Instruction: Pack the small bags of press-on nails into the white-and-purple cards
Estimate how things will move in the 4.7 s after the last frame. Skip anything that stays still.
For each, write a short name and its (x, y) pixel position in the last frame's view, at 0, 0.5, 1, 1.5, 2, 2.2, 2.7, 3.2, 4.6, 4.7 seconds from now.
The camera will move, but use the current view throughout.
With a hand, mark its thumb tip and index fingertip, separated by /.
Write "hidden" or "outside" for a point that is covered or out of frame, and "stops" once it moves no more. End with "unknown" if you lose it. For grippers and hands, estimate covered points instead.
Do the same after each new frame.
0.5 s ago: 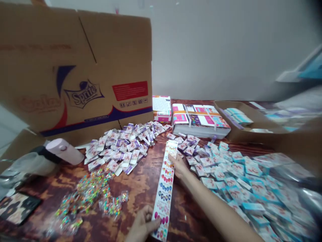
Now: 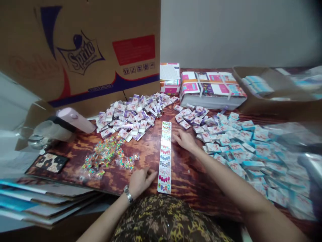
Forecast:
long strip of press-on nail sheets: (165, 156) (165, 157) (164, 163) (163, 167) (163, 166) (164, 165) (164, 166) stops
small press-on nail packet: hidden hidden hidden hidden hidden hidden hidden (165, 159) (163, 165) (161, 165)
left hand: (156, 172)/(153, 175) (161, 168)/(163, 159) (158, 177)/(161, 166) (158, 182)/(161, 171) (159, 162)/(160, 153) (162, 150)/(162, 142) (160, 159)/(159, 150) (159, 173)/(158, 160) (162, 171)/(163, 165) (163, 176)/(163, 164)
right hand: (174, 135)/(175, 134) (171, 163)/(170, 150) (170, 175)/(167, 159) (168, 182)/(166, 166) (171, 167)/(170, 155) (170, 157)/(169, 147) (167, 166)/(164, 149) (164, 167)/(161, 152) (164, 166)/(161, 159) (163, 167)/(159, 160)

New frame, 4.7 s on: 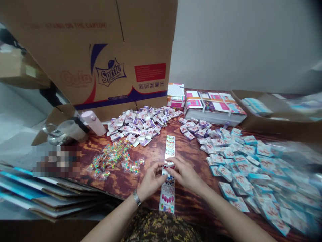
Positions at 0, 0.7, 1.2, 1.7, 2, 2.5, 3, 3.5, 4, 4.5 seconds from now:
small press-on nail packet: (168, 167) (158, 171) (144, 160) (146, 164) (145, 163) (149, 149) (153, 157) (153, 161) hidden hidden
small bag of colorful beads: hidden (134, 164) (138, 164) (145, 165) (144, 164) (149, 151) (153, 159) hidden hidden hidden
white-and-purple card box: hidden hidden hidden hidden (130, 138) (141, 144) (148, 155) (151, 161) (153, 163) (155, 163)
left hand: (170, 175)/(169, 166) (148, 170)/(149, 166) (144, 172)/(148, 166) (139, 166)/(143, 161) (130, 143)/(137, 137) (137, 150)/(140, 141) (146, 160)/(151, 152) (149, 166)/(152, 157) (150, 166)/(153, 156) (152, 169)/(157, 157)
right hand: (169, 169)/(166, 162) (164, 172)/(159, 172) (149, 158)/(145, 158) (149, 165)/(147, 163) (148, 163)/(147, 164) (150, 149)/(152, 154) (155, 160)/(156, 162) (156, 162)/(156, 158) (156, 161)/(154, 158) (157, 160)/(154, 155)

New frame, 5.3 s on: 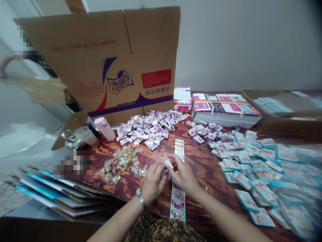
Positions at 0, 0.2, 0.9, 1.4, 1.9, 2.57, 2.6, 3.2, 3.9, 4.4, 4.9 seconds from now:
white-and-purple card box: (167, 166) (165, 167) (163, 166) (179, 155) (192, 142) stops
small press-on nail packet: hidden hidden hidden hidden (179, 170) (177, 164) (177, 163) (174, 174) (166, 180) (163, 173) (157, 166)
small bag of colorful beads: hidden hidden hidden hidden hidden hidden hidden hidden hidden (142, 170) (154, 172)
left hand: (164, 174)/(167, 166) (162, 174)/(165, 163) (161, 172)/(162, 159) (177, 180)/(177, 166) (178, 194)/(175, 175) (174, 172)/(175, 167) (173, 171)/(175, 168) (170, 171)/(172, 167) (170, 181)/(168, 174) (149, 176)/(149, 167) (156, 184)/(157, 174)
right hand: (169, 166)/(166, 160) (168, 165)/(164, 163) (168, 171)/(163, 161) (185, 151)/(185, 148) (179, 176)/(177, 162) (185, 160)/(179, 157) (185, 160)/(179, 157) (177, 171)/(172, 165) (174, 183)/(167, 179) (168, 173)/(165, 174) (162, 168)/(160, 169)

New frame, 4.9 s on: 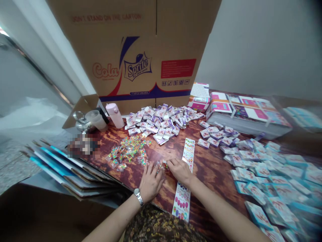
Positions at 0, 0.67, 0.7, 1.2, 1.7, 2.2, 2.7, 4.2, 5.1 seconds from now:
small press-on nail packet: (165, 162) (166, 160) (166, 160) (167, 163) (166, 161) (166, 162) (175, 160) (181, 169) hidden
small bag of colorful beads: (161, 167) (166, 165) (167, 165) (167, 165) (166, 163) (166, 164) (175, 162) hidden hidden
white-and-purple card box: hidden hidden hidden hidden (160, 133) (166, 149) hidden (180, 168) (179, 168)
left hand: (162, 179)/(164, 169) (167, 178)/(167, 167) (168, 178)/(167, 168) (172, 182)/(172, 170) (167, 141)/(165, 132) (164, 151)/(170, 144) unknown
right hand: (170, 165)/(168, 165) (170, 159)/(169, 160) (171, 159)/(170, 160) (172, 167)/(169, 166) (168, 165)/(166, 164) (170, 165)/(168, 165) (181, 164)/(174, 160) (184, 168)/(180, 163) (184, 169)/(181, 167)

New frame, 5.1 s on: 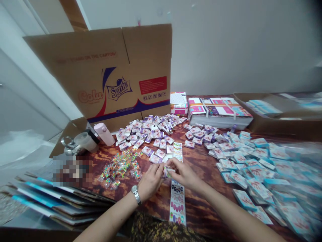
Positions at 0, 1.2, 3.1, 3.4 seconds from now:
white-and-purple card box: (167, 171) (170, 171) (184, 156) hidden
left hand: (164, 177)/(165, 164) (164, 182)/(171, 173) (174, 184)/(174, 168) (179, 202)/(180, 187)
right hand: (170, 171)/(167, 170) (167, 173)/(166, 167) (186, 152)/(185, 148) (180, 165)/(179, 151)

